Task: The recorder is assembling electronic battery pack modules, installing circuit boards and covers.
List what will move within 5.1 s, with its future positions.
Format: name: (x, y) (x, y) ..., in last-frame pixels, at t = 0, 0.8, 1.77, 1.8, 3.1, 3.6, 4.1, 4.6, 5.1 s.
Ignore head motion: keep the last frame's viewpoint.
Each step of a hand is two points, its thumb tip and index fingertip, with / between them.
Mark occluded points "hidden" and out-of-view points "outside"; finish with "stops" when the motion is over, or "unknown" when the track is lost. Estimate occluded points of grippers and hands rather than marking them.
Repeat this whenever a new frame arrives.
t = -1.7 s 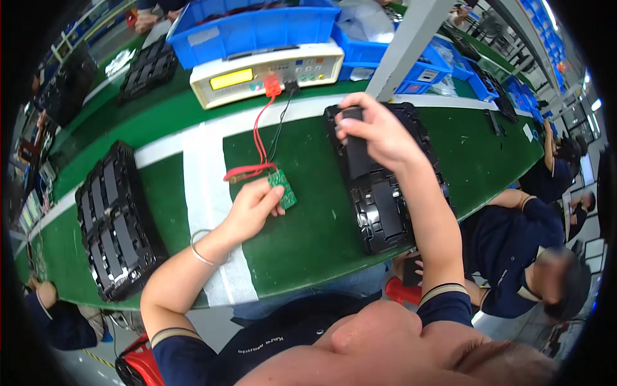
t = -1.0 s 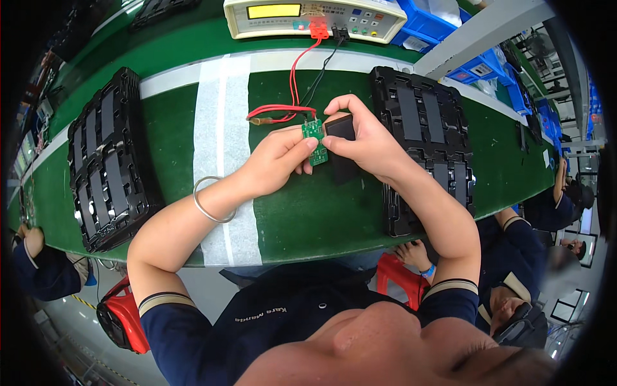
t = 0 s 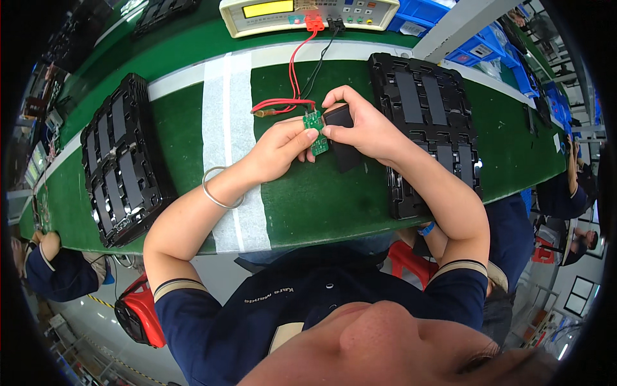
flat black battery: (342, 138) (402, 93) (450, 94) (450, 95) (456, 102) stops
flat black battery: hidden hidden hidden hidden (467, 165) (466, 167) (465, 167) (334, 127) (336, 143)
left hand: (316, 132)/(322, 142) (311, 127)/(311, 141) (312, 130)/(308, 143) (313, 130)/(308, 143) (322, 137)/(316, 148) (314, 137)/(308, 149) (314, 137)/(307, 151) (304, 131)/(309, 140) (309, 133)/(314, 144)
right hand: (324, 133)/(326, 109) (393, 57)/(391, 47) (435, 74)/(440, 63) (434, 74)/(439, 62) (469, 95)/(460, 82) (468, 152)/(470, 137) (459, 160)/(456, 145) (315, 113)/(311, 93) (320, 136)/(323, 118)

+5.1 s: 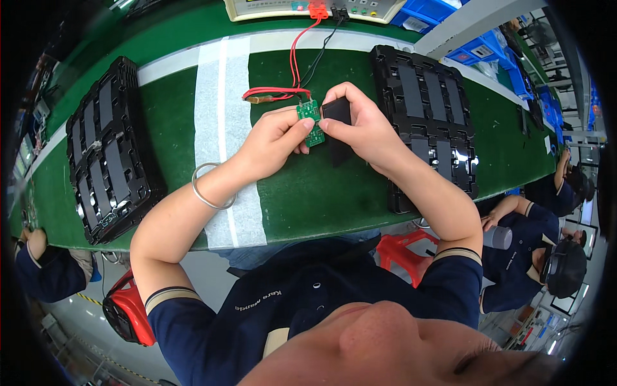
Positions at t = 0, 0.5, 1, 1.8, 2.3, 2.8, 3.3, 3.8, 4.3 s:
green circuit board with test leads: (310, 124) (308, 127) (308, 126) (296, 121) (295, 118) (304, 120) (314, 123) stops
flat black battery: (338, 133) (334, 134) (334, 133) (481, 162) (455, 161) (457, 162) (460, 163) stops
flat black battery: (444, 159) (444, 159) (444, 159) (444, 159) (444, 159) (445, 171) (397, 121) (340, 133) (339, 135)
left hand: (311, 122)/(314, 135) (309, 126)/(313, 139) (309, 126)/(311, 137) (296, 114)/(295, 132) (295, 111)/(295, 128) (305, 118)/(300, 132) (316, 123)/(309, 139) (312, 117)/(316, 131) (312, 121)/(314, 137)
right hand: (322, 126)/(326, 107) (318, 127)/(320, 109) (317, 125)/(319, 108) (491, 147)/(497, 139) (456, 144)/(459, 134) (435, 133)/(447, 137) (375, 115)/(375, 87) (320, 122)/(317, 102) (322, 126)/(319, 107)

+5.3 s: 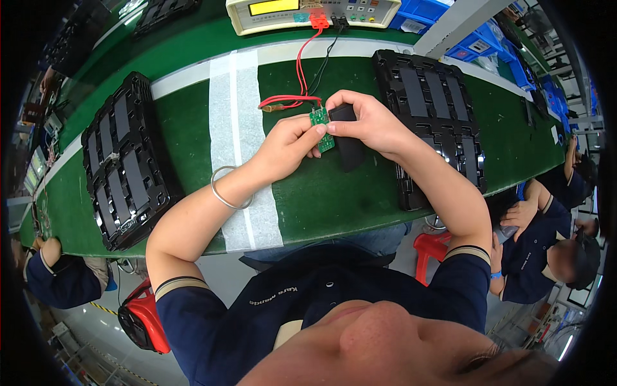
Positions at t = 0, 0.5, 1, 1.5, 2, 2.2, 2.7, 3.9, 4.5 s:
flat black battery: (347, 138) (355, 135) (467, 156) (453, 157) stops
flat black battery: (428, 166) (428, 166) (428, 166) (427, 167) (421, 148) (362, 123) (345, 126) (345, 132) (347, 133)
right hand: (328, 128)/(327, 118) (335, 128)/(337, 106) (468, 139)/(471, 128) (422, 134)/(427, 129) (413, 133)/(406, 110) (341, 111)/(334, 90) (332, 123)/(330, 105) (327, 126)/(329, 111) (327, 126)/(329, 111)

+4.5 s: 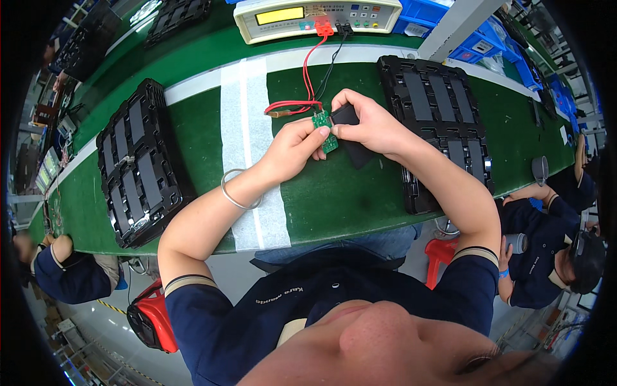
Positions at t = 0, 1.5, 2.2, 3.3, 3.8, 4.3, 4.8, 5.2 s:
green circuit board with test leads: hidden (318, 132) (331, 129) hidden hidden (336, 131) (328, 127) (321, 125)
flat black battery: (462, 99) (462, 99) (462, 99) (123, 110) (135, 121) stops
flat black battery: (476, 161) (476, 161) (476, 161) (143, 171) (148, 180) stops
flat black battery: (457, 156) (457, 156) (457, 156) (126, 191) (131, 195) stops
flat black battery: (352, 137) (437, 170) (437, 170) (111, 213) (118, 207) stops
black plastic battery tray: (442, 128) (442, 128) (453, 124) (117, 159) (129, 161) stops
right hand: (333, 131)/(335, 117) (480, 148)/(487, 139) (501, 140)/(496, 134) (143, 141)/(152, 108) (165, 150)/(159, 107) (254, 336)/(219, 352) (366, 351)/(339, 364) (349, 149)/(341, 150)

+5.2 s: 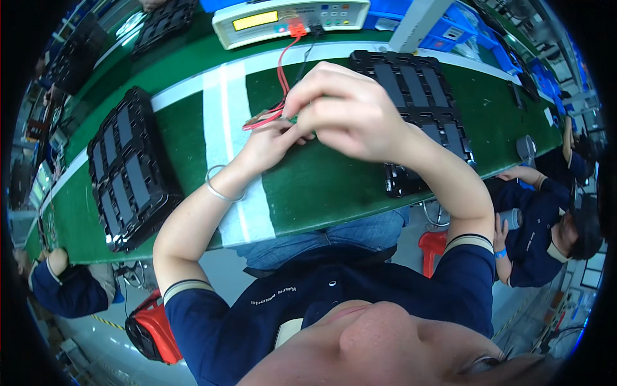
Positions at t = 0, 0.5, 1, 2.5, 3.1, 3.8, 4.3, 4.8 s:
green circuit board with test leads: (295, 121) (307, 134) (308, 136) (308, 140) (303, 131) (308, 120) (308, 126) (308, 128)
flat black battery: (388, 82) (388, 82) (388, 82) (388, 82) (387, 90) (381, 90) (334, 134) (333, 135)
left hand: (303, 126)/(305, 134) (308, 133)/(297, 147) (308, 139)/(291, 152) (309, 142)/(290, 156) (303, 127)/(303, 144) (307, 117)/(312, 137) (306, 121)/(310, 138) (307, 122)/(309, 139)
right hand: (313, 131)/(304, 131) (327, 103)/(320, 108) (331, 110)/(322, 113) (338, 101)/(343, 97) (384, 62)/(384, 62) (369, 83)/(368, 56) (322, 127)/(312, 97) (320, 130)/(312, 100)

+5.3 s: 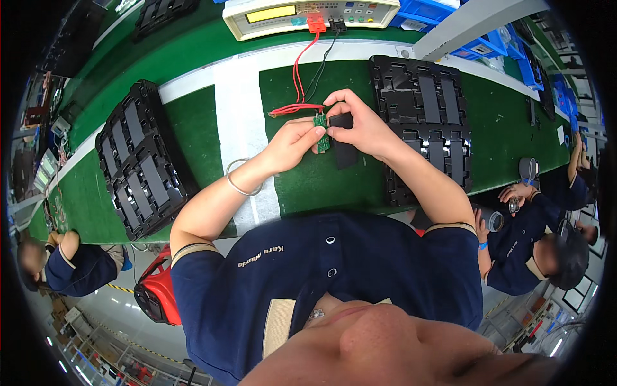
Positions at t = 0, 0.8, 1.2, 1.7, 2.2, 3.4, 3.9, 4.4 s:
flat black battery: (343, 141) (342, 140) (370, 130) (408, 97) stops
flat black battery: (429, 98) (429, 98) (429, 98) (427, 100) (426, 102) (345, 143) stops
left hand: (322, 128)/(321, 143) (321, 127)/(320, 141) (323, 133)/(312, 146) (319, 134)/(308, 146) (319, 132)/(310, 145) (321, 129)/(322, 141) (323, 134)/(327, 145) (323, 135)/(319, 149)
right hand: (329, 133)/(328, 106) (328, 132)/(326, 106) (360, 122)/(356, 93) (398, 80)/(401, 71) (408, 65)/(422, 70) (333, 135)/(335, 112) (332, 140)/(332, 112) (329, 140)/(331, 117)

